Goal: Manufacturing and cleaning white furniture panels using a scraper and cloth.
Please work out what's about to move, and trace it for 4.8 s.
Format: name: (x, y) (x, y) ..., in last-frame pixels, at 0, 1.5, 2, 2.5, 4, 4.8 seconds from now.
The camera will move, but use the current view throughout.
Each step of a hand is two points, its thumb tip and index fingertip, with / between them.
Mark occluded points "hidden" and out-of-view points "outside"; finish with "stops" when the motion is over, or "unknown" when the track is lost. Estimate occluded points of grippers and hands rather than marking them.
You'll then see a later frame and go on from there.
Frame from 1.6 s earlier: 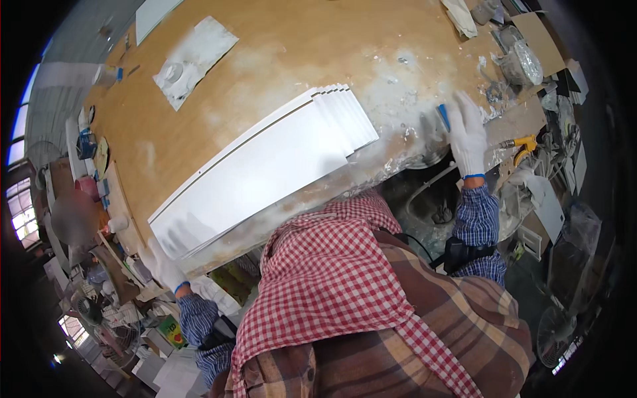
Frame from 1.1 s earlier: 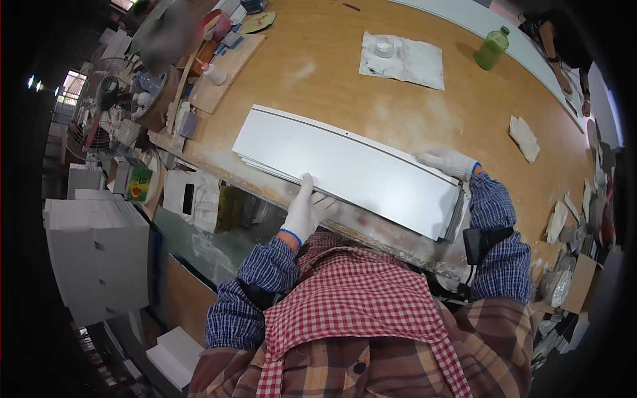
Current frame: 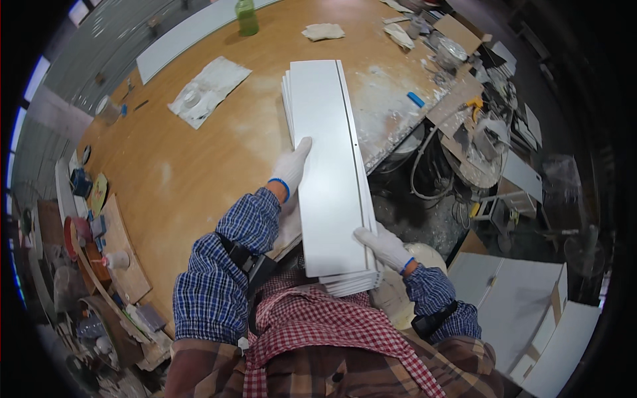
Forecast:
stack of white furniture panels: (328, 171) (279, 173) (309, 160) (300, 156) (332, 113) (329, 123)
left hand: (309, 139)/(302, 156) (189, 255)/(199, 253) (210, 231)/(218, 235) (218, 235)/(229, 232) (357, 71)/(351, 86) (351, 83)/(340, 96)
right hand: (357, 233)/(363, 220) (336, 106)/(342, 102) (384, 87)/(377, 97) (357, 86)/(368, 89) (378, 141)/(374, 141) (369, 143)/(366, 144)

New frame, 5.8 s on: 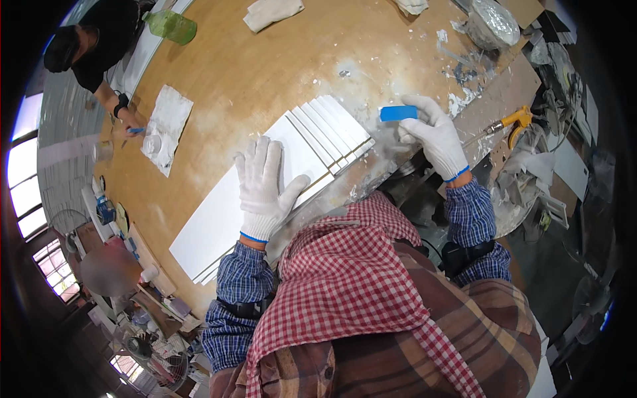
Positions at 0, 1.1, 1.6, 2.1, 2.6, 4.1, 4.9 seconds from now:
small blue scraper: (398, 113) (374, 100) (372, 101) (370, 101) (370, 102) (368, 101) (405, 143)
left hand: (308, 180)/(277, 144) (320, 177)/(299, 151) (323, 179)/(300, 149) (324, 175)/(304, 146) (325, 174)/(307, 143) (329, 169)/(314, 142) (308, 157)/(292, 137)
right hand: (406, 120)/(406, 102) (381, 103)/(375, 85) (378, 104)/(366, 85) (376, 105)/(361, 90) (378, 105)/(361, 89) (374, 103)/(360, 86) (408, 146)/(406, 134)

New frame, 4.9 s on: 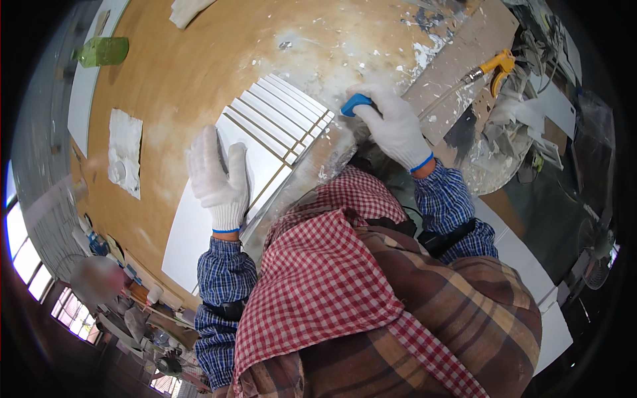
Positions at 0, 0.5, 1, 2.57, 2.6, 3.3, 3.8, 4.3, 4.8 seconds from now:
small blue scraper: (355, 104) (349, 105) (341, 118) (317, 144) (314, 147) (250, 80) (253, 86) (280, 63) (341, 76)
left hand: (234, 147)/(211, 129) (235, 144)/(212, 127) (235, 146)/(213, 128) (231, 156)/(208, 138) (231, 156)/(208, 138) (233, 162)/(205, 141) (237, 165)/(208, 141) (241, 159)/(211, 135) (287, 186)/(276, 157)
right hand: (358, 107)/(354, 92) (351, 108)/(347, 96) (343, 120)/(337, 106) (318, 150)/(309, 137) (317, 150)/(307, 137) (252, 83)/(243, 67) (254, 88)/(245, 75) (280, 65)/(274, 54) (344, 76)/(339, 59)

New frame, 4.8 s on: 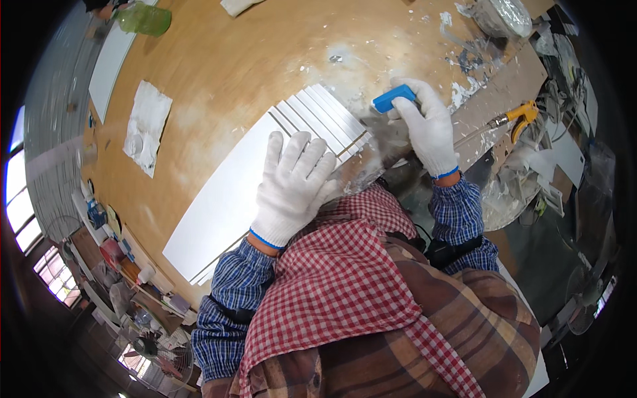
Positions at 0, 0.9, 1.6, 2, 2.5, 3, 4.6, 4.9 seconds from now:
small blue scraper: (394, 99) (342, 75) (317, 90) (343, 119) (347, 162) (394, 138) (442, 97) (464, 95)
left hand: (334, 185)/(331, 157) (255, 170)/(234, 148) (257, 172)/(236, 151) (254, 170)/(235, 151) (250, 171)/(230, 154) (255, 163)/(236, 146) (245, 165)/(225, 146) (246, 165)/(224, 145)
right hand: (398, 99)/(394, 84) (349, 74)/(344, 60) (315, 92)/(307, 77) (339, 126)/(329, 111) (343, 171)/(334, 157) (401, 143)/(398, 127) (453, 103)/(460, 90) (483, 102)/(495, 98)

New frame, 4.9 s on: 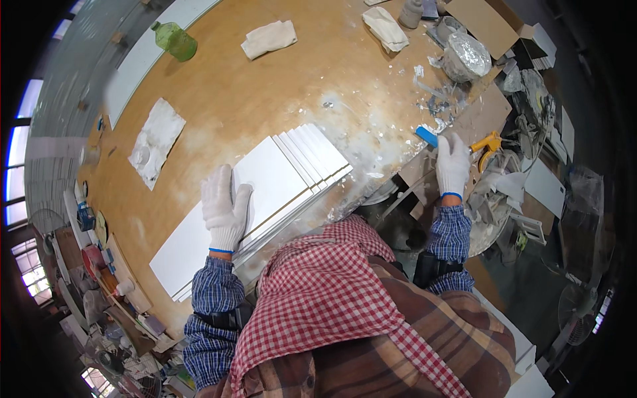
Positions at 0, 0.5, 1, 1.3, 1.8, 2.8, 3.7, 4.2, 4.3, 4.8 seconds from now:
stack of white furniture panels: (243, 209) (243, 209) (237, 221) (247, 228) (267, 266) (249, 268) (219, 257) (225, 258) (234, 261) (227, 259)
small blue scraper: (428, 136) (415, 141) stops
left hand: (243, 189)/(225, 169) (143, 309)/(140, 305) (163, 315)/(172, 307) (174, 326)/(179, 316) (191, 340)/(195, 329) (152, 327)/(161, 307) (153, 306)/(156, 290) (158, 292)/(169, 283) (164, 294)/(177, 286) (147, 302)/(166, 294)
right hand: (441, 138)/(452, 135) (340, 205)/(347, 188) (260, 228)/(278, 211) (262, 247)/(281, 224) (306, 293)/(304, 273) (300, 193)/(303, 187) (261, 176)/(247, 176) (270, 159)/(263, 172) (279, 166)/(273, 181) (288, 161)/(294, 173)

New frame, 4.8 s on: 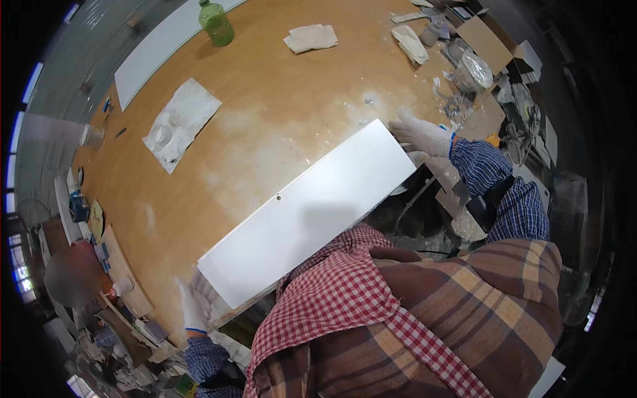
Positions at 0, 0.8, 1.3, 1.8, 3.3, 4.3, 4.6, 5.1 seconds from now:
stack of white furniture panels: (304, 214) (295, 188) (294, 189) (298, 187) (340, 161) stops
small blue scraper: (450, 131) (450, 131) (450, 131) (450, 131) (406, 159) (400, 158) stops
left hand: (178, 275)/(202, 267) (198, 253)/(210, 246) (191, 264)/(208, 251) (200, 259)/(211, 252) (374, 133)/(360, 112) stops
right hand: (400, 111)/(387, 129) (372, 127)/(389, 120) (371, 128)/(396, 113) (459, 120)/(444, 121) (436, 144)/(428, 134) (419, 146)/(421, 136) stops

